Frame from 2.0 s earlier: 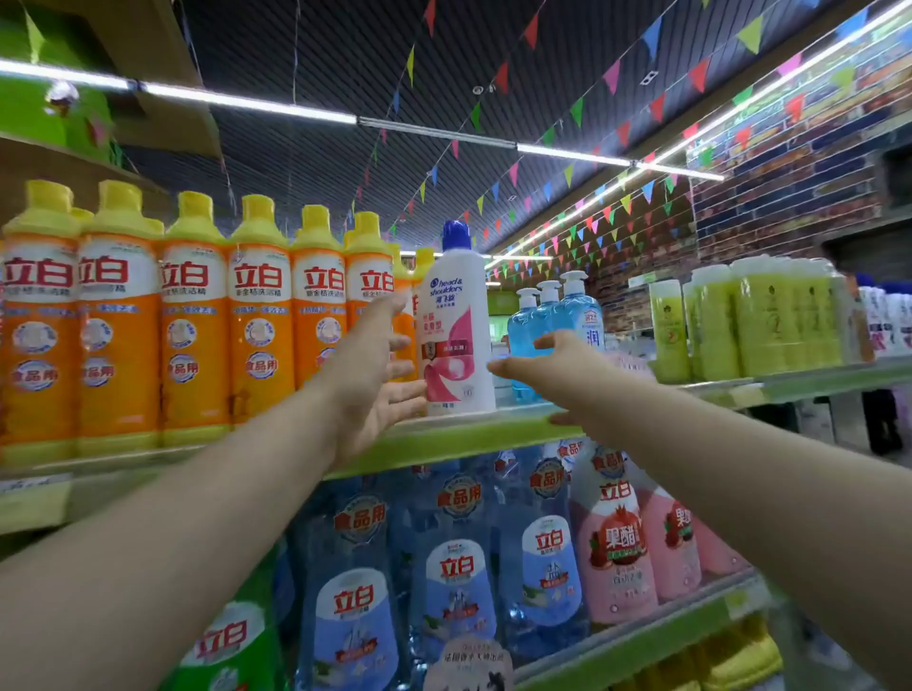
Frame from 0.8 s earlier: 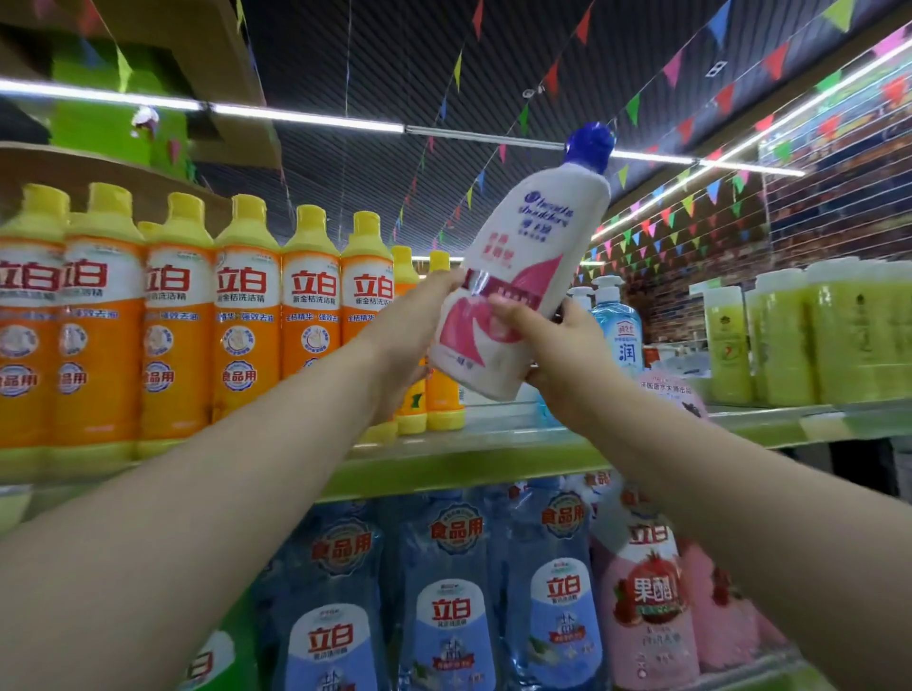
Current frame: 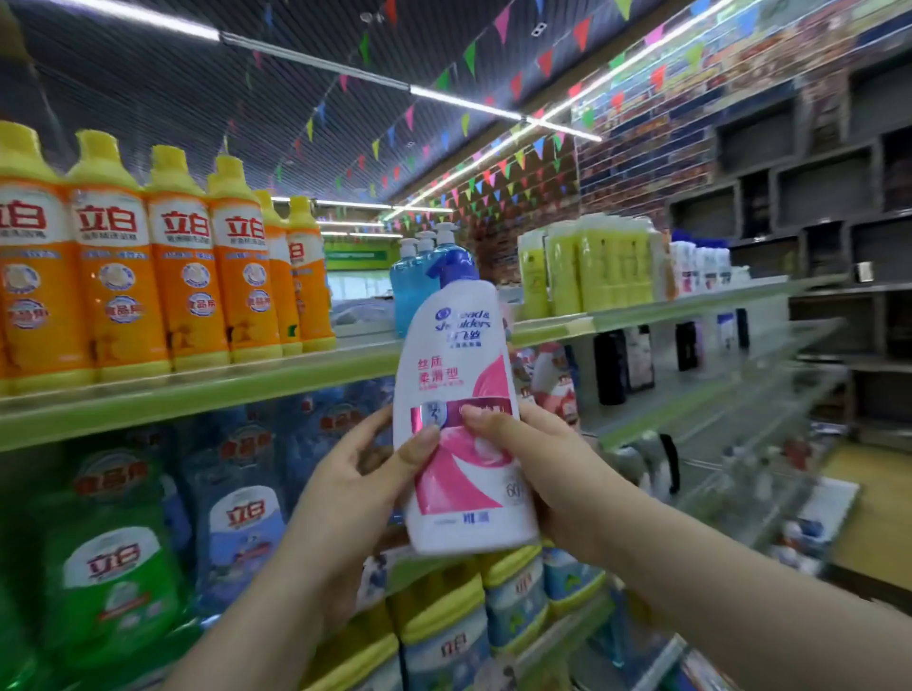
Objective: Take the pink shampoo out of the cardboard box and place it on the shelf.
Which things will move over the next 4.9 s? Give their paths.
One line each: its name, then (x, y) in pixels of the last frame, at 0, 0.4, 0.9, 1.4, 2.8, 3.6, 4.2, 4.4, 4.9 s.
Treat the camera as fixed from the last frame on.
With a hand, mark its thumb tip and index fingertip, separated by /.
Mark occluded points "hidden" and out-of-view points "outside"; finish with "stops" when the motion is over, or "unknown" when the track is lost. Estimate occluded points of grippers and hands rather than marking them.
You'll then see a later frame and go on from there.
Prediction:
white Head & Shoulders pump bottle with pink label: (463, 410) (768, 429) outside outside outside (856, 272) (834, 272) (832, 270) (777, 245)
left hand: (435, 436)/(416, 393) (753, 455)/(693, 415) outside outside outside/(885, 272) (866, 275)/(839, 270) (848, 277)/(820, 270) (849, 275)/(820, 266) (784, 256)/(760, 244)
right hand: (456, 416)/(448, 414) (751, 427)/(708, 429) outside outside outside/(891, 272) (858, 271)/(842, 272) (837, 272)/(829, 270) (833, 271)/(822, 269) (780, 250)/(773, 245)

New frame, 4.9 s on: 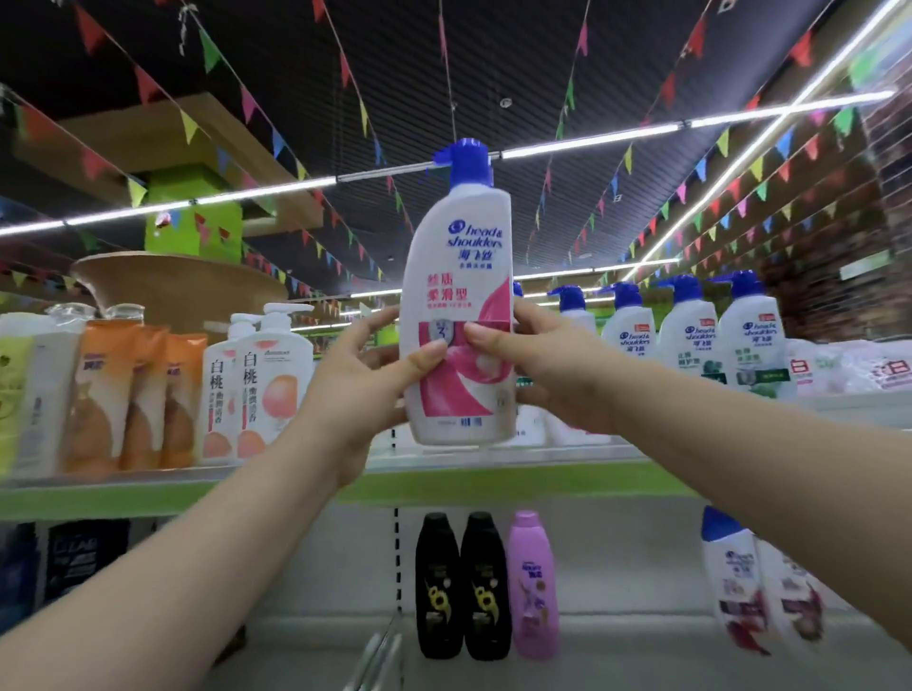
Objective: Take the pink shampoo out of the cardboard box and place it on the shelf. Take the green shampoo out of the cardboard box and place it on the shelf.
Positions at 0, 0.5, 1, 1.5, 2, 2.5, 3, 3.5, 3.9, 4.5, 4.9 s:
white Head & Shoulders pump bottle with pink label: (459, 306) (438, 360) (442, 375) (443, 375) (447, 368) (447, 368) hidden hidden hidden hidden hidden
left hand: (443, 350)/(414, 310) (425, 388)/(420, 355) (433, 397)/(429, 371) (433, 399)/(425, 373) (449, 378)/(416, 339) outside outside outside unknown
right hand: (459, 327)/(457, 309) (438, 372)/(441, 351) (443, 383)/(446, 360) (442, 387)/(454, 359) (506, 399)/(511, 387) outside outside outside unknown

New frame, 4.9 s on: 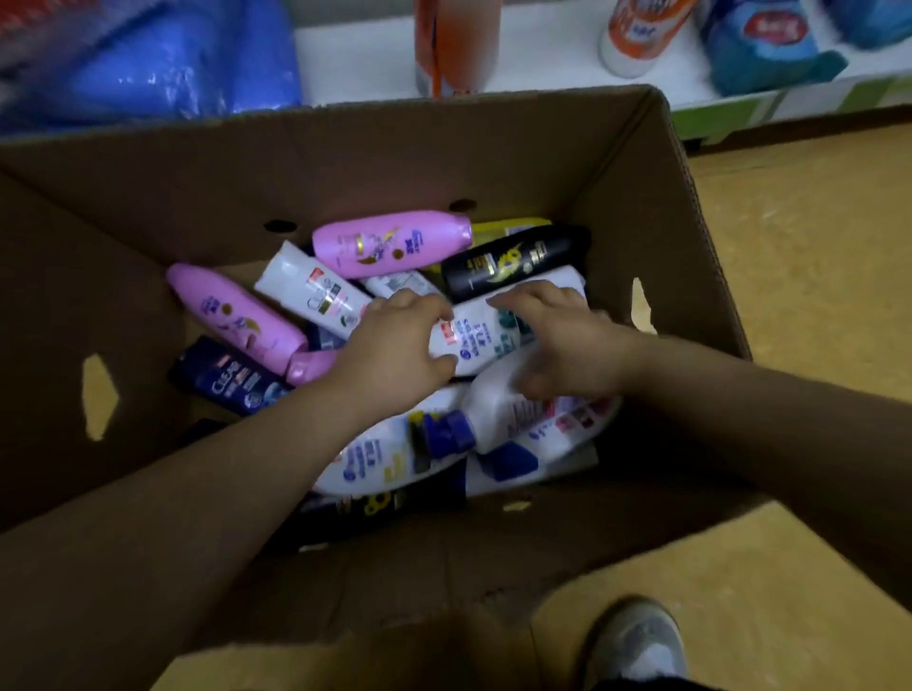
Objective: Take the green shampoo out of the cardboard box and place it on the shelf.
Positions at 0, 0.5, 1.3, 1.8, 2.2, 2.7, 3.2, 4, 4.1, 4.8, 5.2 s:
white Head & Shoulders pump bottle with green label: (496, 326) (483, 330) (459, 213) (400, 194) hidden hidden hidden hidden hidden hidden hidden
left hand: (450, 358)/(447, 310) (445, 368)/(430, 324) (442, 208)/(433, 159) (367, 186)/(388, 174) unknown
right hand: (512, 379)/(490, 294) (508, 335)/(512, 273) (445, 247)/(440, 217) (383, 205)/(366, 202) unknown

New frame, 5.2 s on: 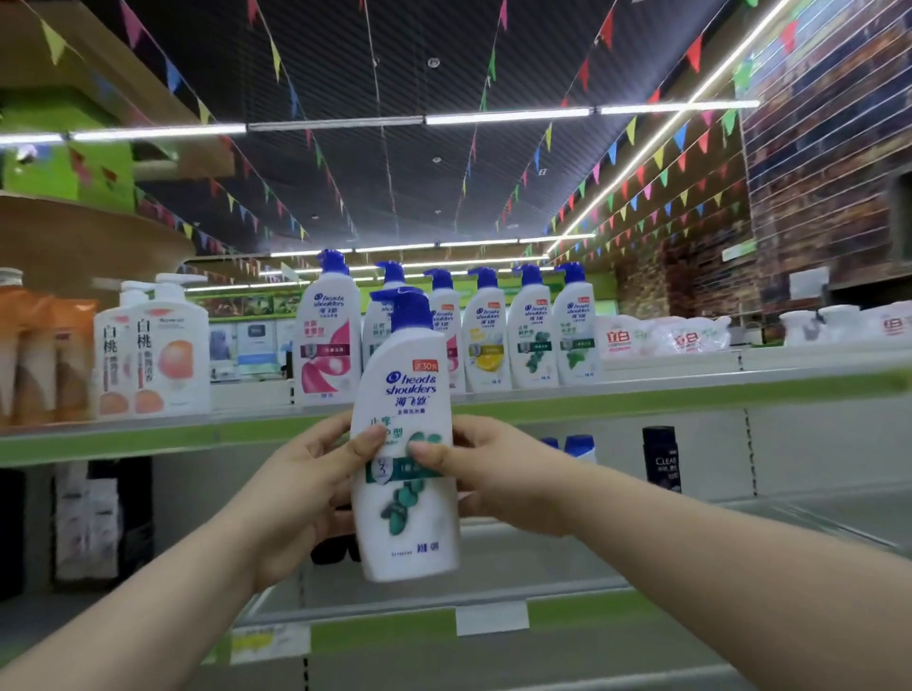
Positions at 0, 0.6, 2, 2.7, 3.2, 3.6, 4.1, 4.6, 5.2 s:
white Head & Shoulders pump bottle with green label: (405, 447) (499, 391) (546, 331) (536, 334) stops
left hand: (384, 434)/(403, 412) (493, 376)/(495, 369) (544, 356)/(529, 319) (534, 364)/(521, 325) (531, 369)/(521, 334) (532, 367)/(524, 335) (539, 353)/(509, 337) (550, 319)/(546, 298) (529, 383)/(526, 361)
right hand: (406, 445)/(394, 439) (507, 420)/(495, 404) (551, 356)/(561, 319) (544, 359)/(553, 333) (546, 358)/(552, 339) (554, 355)/(557, 342) (566, 359)/(568, 343) (576, 328)/(577, 326) (605, 387)/(612, 379)

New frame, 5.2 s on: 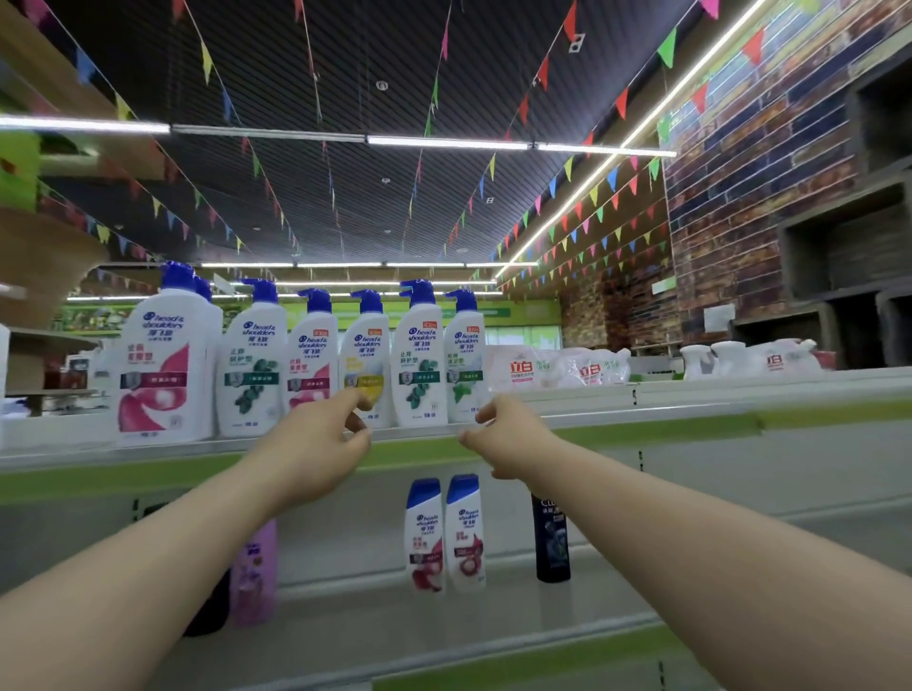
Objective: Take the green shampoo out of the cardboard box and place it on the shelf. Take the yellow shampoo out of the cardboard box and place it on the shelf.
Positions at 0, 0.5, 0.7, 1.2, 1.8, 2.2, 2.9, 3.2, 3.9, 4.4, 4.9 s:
left hand: (370, 425)/(375, 399) (312, 586)/(322, 555) outside/(308, 681) outside outside outside unknown
right hand: (460, 429)/(473, 419) (406, 598)/(420, 566) outside/(430, 667) outside outside outside unknown

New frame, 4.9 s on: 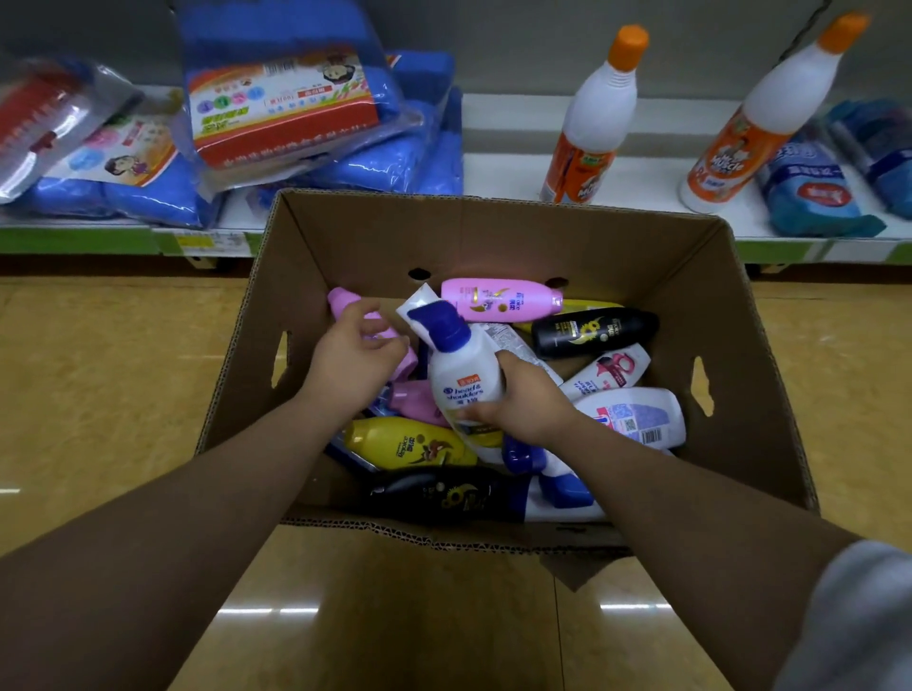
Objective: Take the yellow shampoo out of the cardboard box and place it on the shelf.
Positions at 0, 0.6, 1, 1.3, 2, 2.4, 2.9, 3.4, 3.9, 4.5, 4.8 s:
white Head & Shoulders pump bottle with yellow lemon label: (469, 388) (450, 364) (438, 365) (458, 258) hidden hidden hidden hidden hidden hidden hidden
left hand: (404, 334)/(388, 295) (444, 367)/(449, 362) (425, 370)/(427, 367) (440, 295)/(440, 298) outside unknown
right hand: (456, 411)/(475, 369) (444, 350)/(448, 346) (428, 356)/(433, 348) (447, 277)/(456, 269) outside unknown

